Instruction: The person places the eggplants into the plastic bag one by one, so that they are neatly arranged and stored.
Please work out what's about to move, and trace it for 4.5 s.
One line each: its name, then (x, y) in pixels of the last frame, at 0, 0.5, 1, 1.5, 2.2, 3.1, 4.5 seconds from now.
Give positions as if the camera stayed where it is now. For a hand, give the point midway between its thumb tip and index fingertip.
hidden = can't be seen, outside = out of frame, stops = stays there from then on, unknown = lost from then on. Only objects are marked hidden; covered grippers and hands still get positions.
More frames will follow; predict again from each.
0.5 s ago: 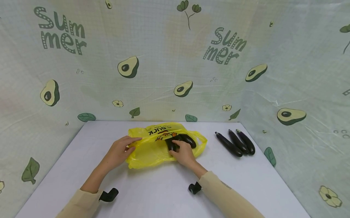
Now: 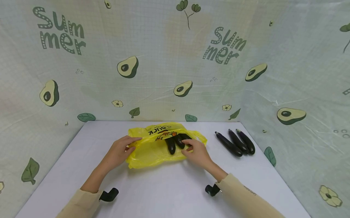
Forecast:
dark purple eggplant: (229, 145) (229, 145) (229, 145) (228, 144) (227, 144) (223, 144) (199, 141)
right hand: (183, 148) (209, 145) (229, 144) (235, 147) (236, 151) (230, 151) (207, 149)

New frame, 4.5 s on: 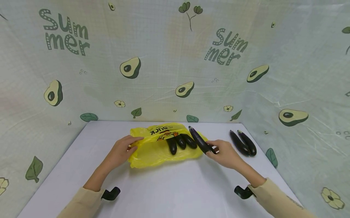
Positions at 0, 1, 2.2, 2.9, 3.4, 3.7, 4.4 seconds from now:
dark purple eggplant: (200, 142) (182, 150) (174, 153) (170, 149) (167, 149) stops
right hand: (208, 150) (188, 156) (180, 160) (175, 155) (171, 154) (169, 154) (165, 155)

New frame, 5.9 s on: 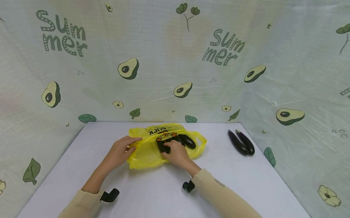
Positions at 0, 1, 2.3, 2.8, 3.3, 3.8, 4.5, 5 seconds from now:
dark purple eggplant: (237, 143) (237, 143) (235, 141) (235, 141) (235, 142) (234, 143) (231, 142) (223, 139)
right hand: (163, 151) (186, 146) (241, 145) (241, 146) (241, 149) (240, 148) (238, 148) (230, 145)

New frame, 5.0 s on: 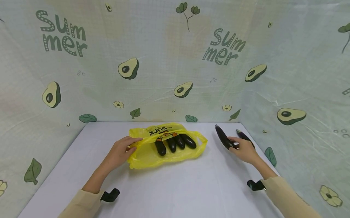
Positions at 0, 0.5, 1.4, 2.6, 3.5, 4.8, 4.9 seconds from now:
dark purple eggplant: (224, 139) (215, 138) (197, 145) (177, 155) (164, 154) (158, 151) (158, 151)
right hand: (231, 145) (222, 144) (205, 152) (183, 160) (169, 160) (160, 156) (159, 156)

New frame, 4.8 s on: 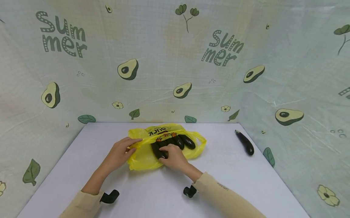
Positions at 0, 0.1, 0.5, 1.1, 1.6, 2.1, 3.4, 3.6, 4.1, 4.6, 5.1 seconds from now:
right hand: (159, 156) (158, 156) (157, 156) (155, 155) (157, 155) (171, 151) (239, 141) (243, 141) (251, 144) (253, 147) (253, 147)

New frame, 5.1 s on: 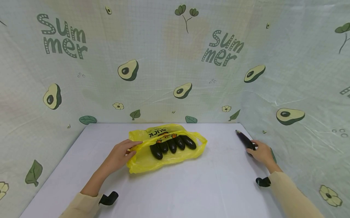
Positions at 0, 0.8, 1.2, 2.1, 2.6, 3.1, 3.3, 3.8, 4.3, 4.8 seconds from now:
dark purple eggplant: (246, 142) (233, 138) (218, 138) (192, 150) (180, 156) (166, 159) (162, 159) (154, 160) (151, 157) (149, 156)
right hand: (254, 147) (241, 144) (225, 143) (199, 155) (186, 162) (173, 165) (168, 165) (159, 166) (154, 162) (152, 163)

